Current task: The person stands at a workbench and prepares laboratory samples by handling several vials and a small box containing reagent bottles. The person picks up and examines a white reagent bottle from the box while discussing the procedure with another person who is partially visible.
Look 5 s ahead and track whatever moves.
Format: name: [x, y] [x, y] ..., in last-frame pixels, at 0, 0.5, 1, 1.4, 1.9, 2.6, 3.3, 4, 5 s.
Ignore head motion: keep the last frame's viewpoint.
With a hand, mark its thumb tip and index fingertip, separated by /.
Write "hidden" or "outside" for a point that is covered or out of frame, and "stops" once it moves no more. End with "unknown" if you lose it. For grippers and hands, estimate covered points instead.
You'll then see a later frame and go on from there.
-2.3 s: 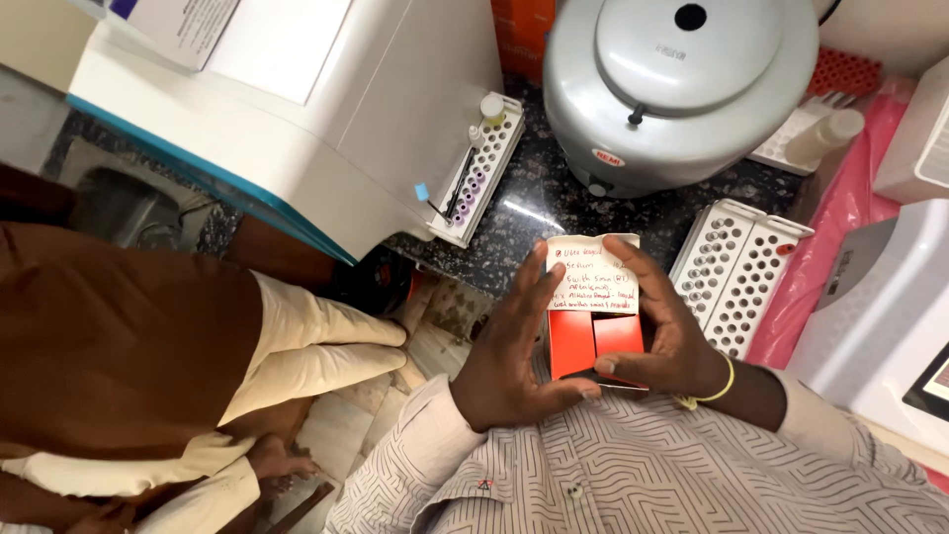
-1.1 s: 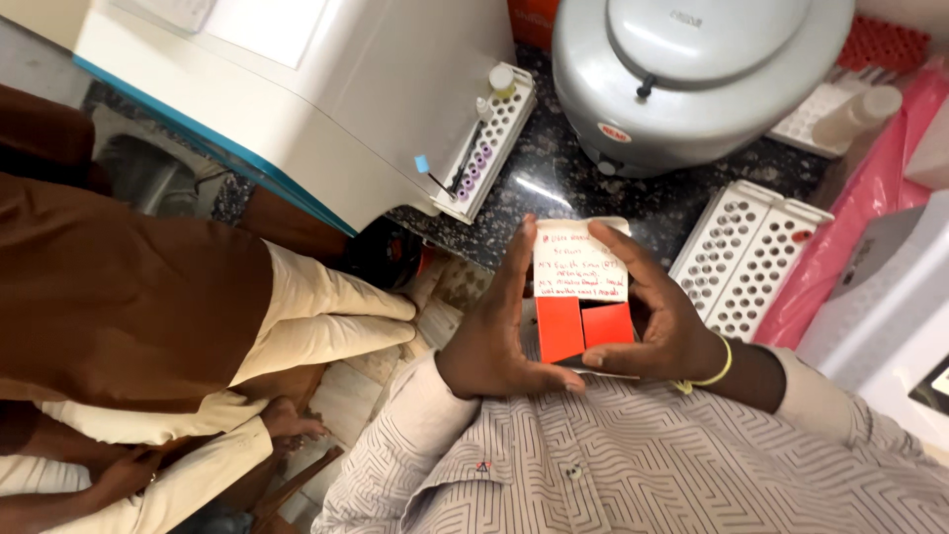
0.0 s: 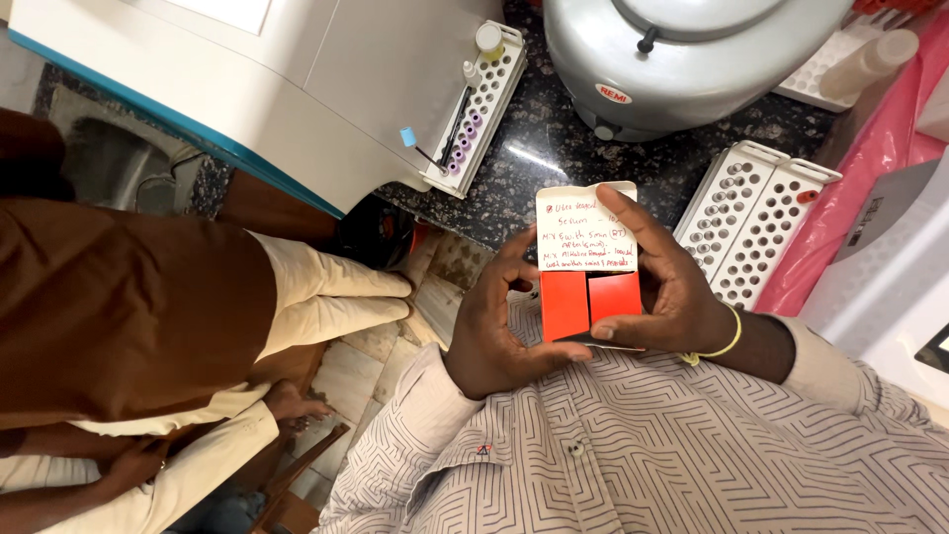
white reagent bottle: hidden hidden hidden [560, 296] [550, 294] [553, 277] [550, 286] [543, 291] [545, 291]
left hand: [584, 367]/[537, 268] [586, 365]/[515, 216] [585, 359]/[515, 209] [567, 336]/[511, 208] [503, 309]/[518, 213] [498, 296]/[514, 214] [520, 295]/[531, 253] [544, 298]/[540, 268] [545, 301]/[548, 263]
right hand: [602, 336]/[604, 195] [600, 361]/[599, 201] [614, 347]/[604, 199] [589, 349]/[605, 199] [585, 350]/[603, 198] [650, 301]/[617, 185] [654, 306]/[603, 196] [619, 315]/[592, 203] [619, 319]/[594, 203]

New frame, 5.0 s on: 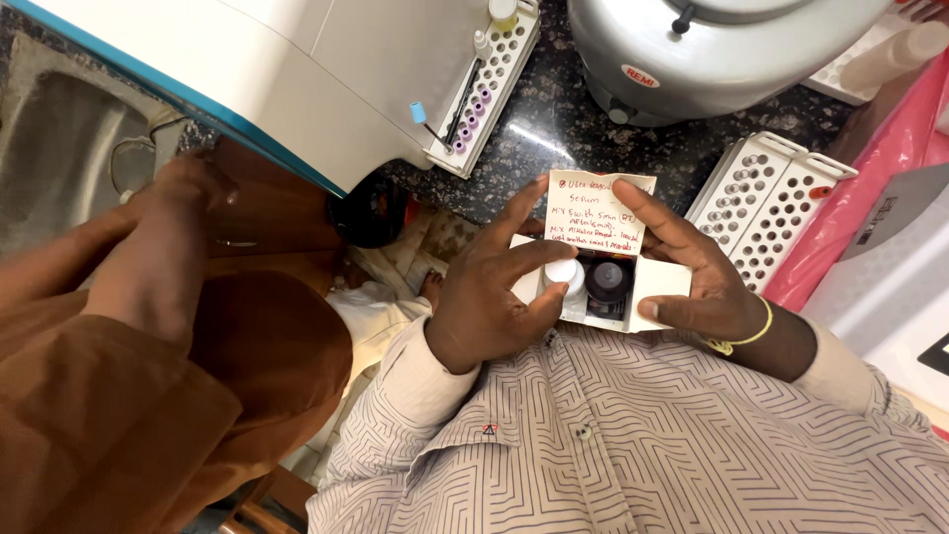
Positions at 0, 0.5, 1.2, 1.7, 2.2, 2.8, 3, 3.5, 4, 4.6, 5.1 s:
small red and white cardboard reagent box: [598, 255] [593, 224] [571, 215] [543, 210] [482, 207] [483, 204] [484, 203] [489, 206] [490, 207] [490, 207] [503, 207]
white reagent bottle: [564, 279] [561, 243] [536, 234] [511, 229] [454, 228] [455, 227] [457, 225] [465, 228] [466, 225] [468, 228] [478, 231]
left hand: [563, 290]/[569, 250] [517, 242]/[545, 213] [487, 221]/[512, 199] [474, 223]/[480, 204] [389, 210]/[437, 180] [392, 210]/[438, 187] [396, 209]/[438, 188] [406, 211]/[442, 190] [403, 210]/[444, 187] [407, 214]/[445, 188] [462, 219]/[477, 199]
right hand: [642, 311]/[619, 189] [640, 280]/[630, 156] [641, 237]/[632, 132] [615, 165]/[593, 125] [557, 141]/[533, 80] [553, 139]/[530, 87] [553, 137]/[526, 92] [556, 143]/[524, 129] [554, 139]/[526, 129] [556, 142]/[531, 127] [570, 136]/[545, 123]

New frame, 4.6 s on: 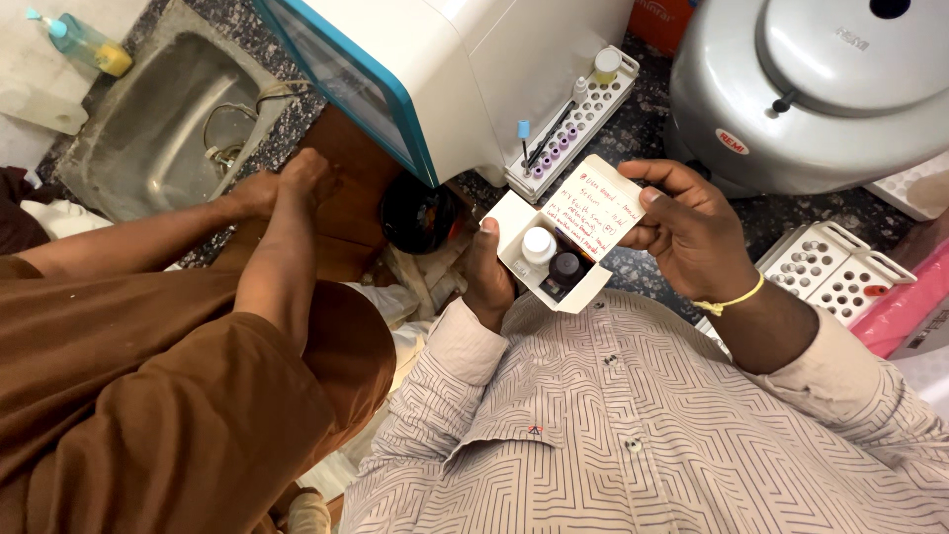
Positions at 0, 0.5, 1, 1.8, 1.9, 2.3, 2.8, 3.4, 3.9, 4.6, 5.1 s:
small red and white cardboard reagent box: [565, 237] [577, 239] [590, 256] [589, 252] [586, 259] [577, 263] [587, 258] [592, 255] [589, 255] [588, 253] [587, 241]
white reagent bottle: [535, 252] [546, 256] [556, 264] [556, 264] [559, 261] [560, 261] [559, 262] [560, 267] [556, 269] [558, 269] [560, 258]
left hand: [485, 225]/[521, 211] [536, 242]/[551, 228] [549, 253]/[563, 238] [546, 252]/[557, 237] [551, 252]/[561, 239] [549, 247]/[570, 241] [540, 244]/[566, 241] [544, 251]/[566, 244] [542, 253]/[561, 247] [548, 258]/[562, 240] [557, 258]/[565, 239]
right hand: [647, 192]/[624, 174] [661, 190]/[638, 173] [622, 190]/[612, 169] [622, 218]/[618, 161] [602, 253]/[599, 232] [606, 279]/[576, 269] [628, 253]/[585, 231] [655, 254]/[655, 225] [725, 211]/[710, 169] [641, 219]/[645, 184] [614, 265]/[615, 248]

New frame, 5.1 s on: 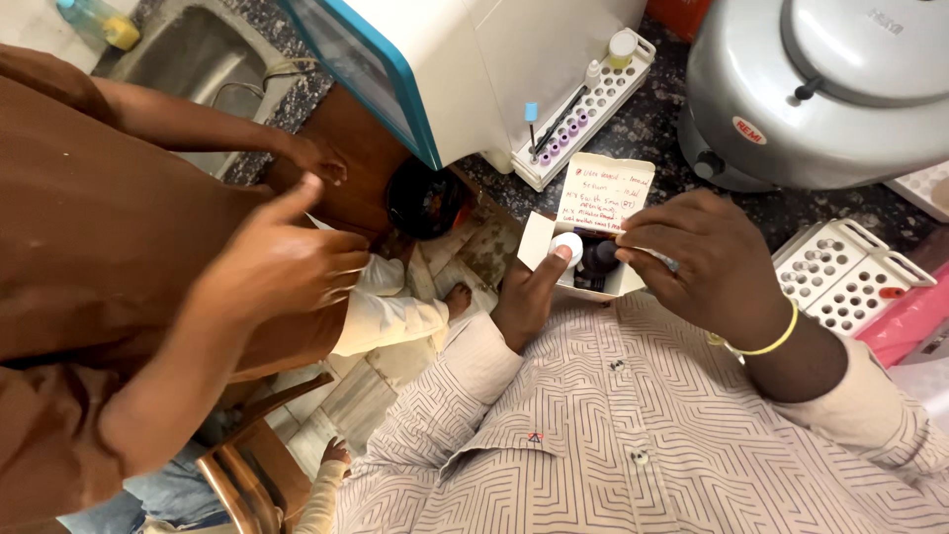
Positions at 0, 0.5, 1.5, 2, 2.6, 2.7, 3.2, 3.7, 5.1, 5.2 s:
small red and white cardboard reagent box: [596, 233] [592, 234] [595, 233] [608, 243] stops
white reagent bottle: [566, 251] [565, 257] [582, 263] [738, 229] [716, 226] [720, 228] [752, 233] [775, 226] [796, 221] [794, 222]
left hand: [564, 251]/[572, 232] [555, 254]/[565, 237] [561, 279]/[581, 239] [559, 270]/[580, 237] [563, 268]/[580, 230] stops
right hand: [623, 257]/[625, 239] [630, 269]/[638, 237] [582, 282]/[587, 253] [725, 251]/[762, 198] [732, 192]/[749, 168] [734, 196]/[749, 173] [792, 190]/[760, 179] [839, 175]/[773, 180] [882, 172]/[804, 189] [878, 177]/[797, 182]

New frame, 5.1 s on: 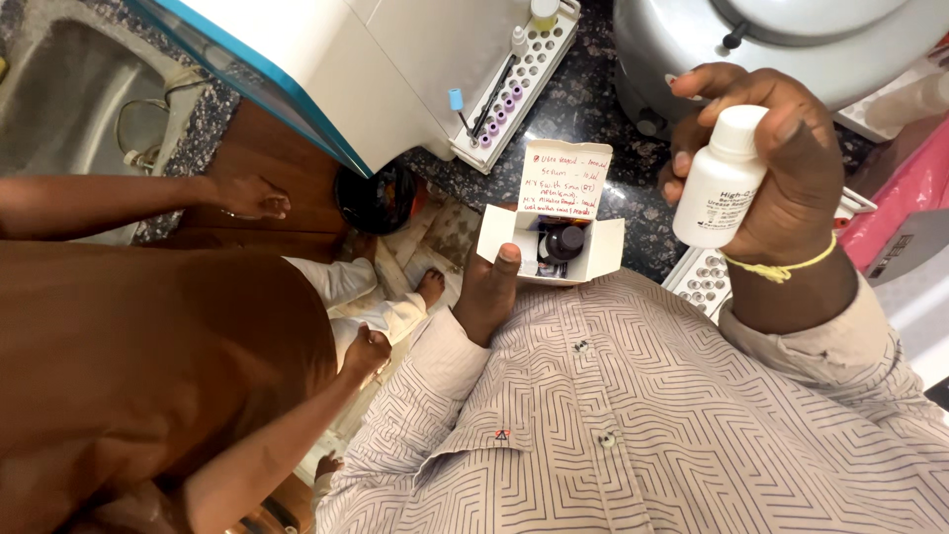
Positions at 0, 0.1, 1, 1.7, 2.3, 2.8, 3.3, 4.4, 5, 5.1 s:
small red and white cardboard reagent box: [558, 217] [555, 217] [557, 219] [560, 219] [533, 210] [563, 209] [561, 213] [548, 226] [546, 220] [547, 217]
white reagent bottle: [721, 179] [718, 182] [658, 203] [612, 193] [626, 177] [639, 193] [631, 203] [619, 235] [623, 235] [629, 228]
left hand: [508, 251]/[526, 212] [508, 250]/[525, 213] [510, 259]/[522, 208] [516, 256]/[527, 211] [511, 246]/[510, 216] [433, 275]/[523, 273] [478, 239]/[581, 239] [507, 273]/[605, 266] [516, 281]/[618, 279] [508, 284]/[611, 282]
right hand: [797, 119]/[726, 143] [793, 125]/[717, 136] [675, 224]/[675, 171] [630, 214]/[630, 163] [662, 197]/[674, 133] [662, 207]/[666, 152] [649, 204]/[652, 158] [622, 217]/[636, 185] [627, 200]/[643, 180] [634, 198]/[650, 177]

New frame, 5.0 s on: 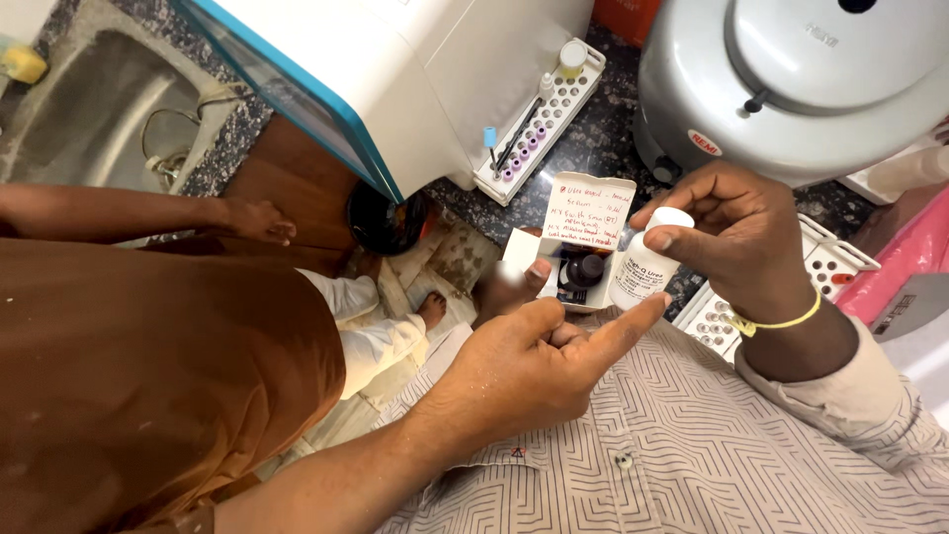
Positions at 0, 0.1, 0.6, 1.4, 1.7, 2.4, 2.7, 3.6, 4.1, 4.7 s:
white reagent bottle: [648, 264] [654, 258] [674, 255] [724, 234] [730, 238] [724, 239] [725, 243] [711, 252] [702, 256] [710, 255]
left hand: [548, 301]/[644, 305] [539, 303]/[637, 308] [522, 260]/[535, 239] [546, 267]/[555, 243] [547, 267]/[556, 242] [542, 265]/[553, 241] [542, 267]/[553, 240] [536, 267]/[549, 245] [535, 269]/[544, 239] [442, 192]/[524, 162]
right hand: [654, 232]/[669, 214] [660, 230]/[676, 212] [709, 194]/[662, 208] [714, 264]/[748, 149] [723, 271]/[760, 142] [739, 278]/[746, 152] [712, 274]/[743, 154] [723, 291]/[739, 171] [703, 290]/[724, 171] [712, 296]/[734, 181]

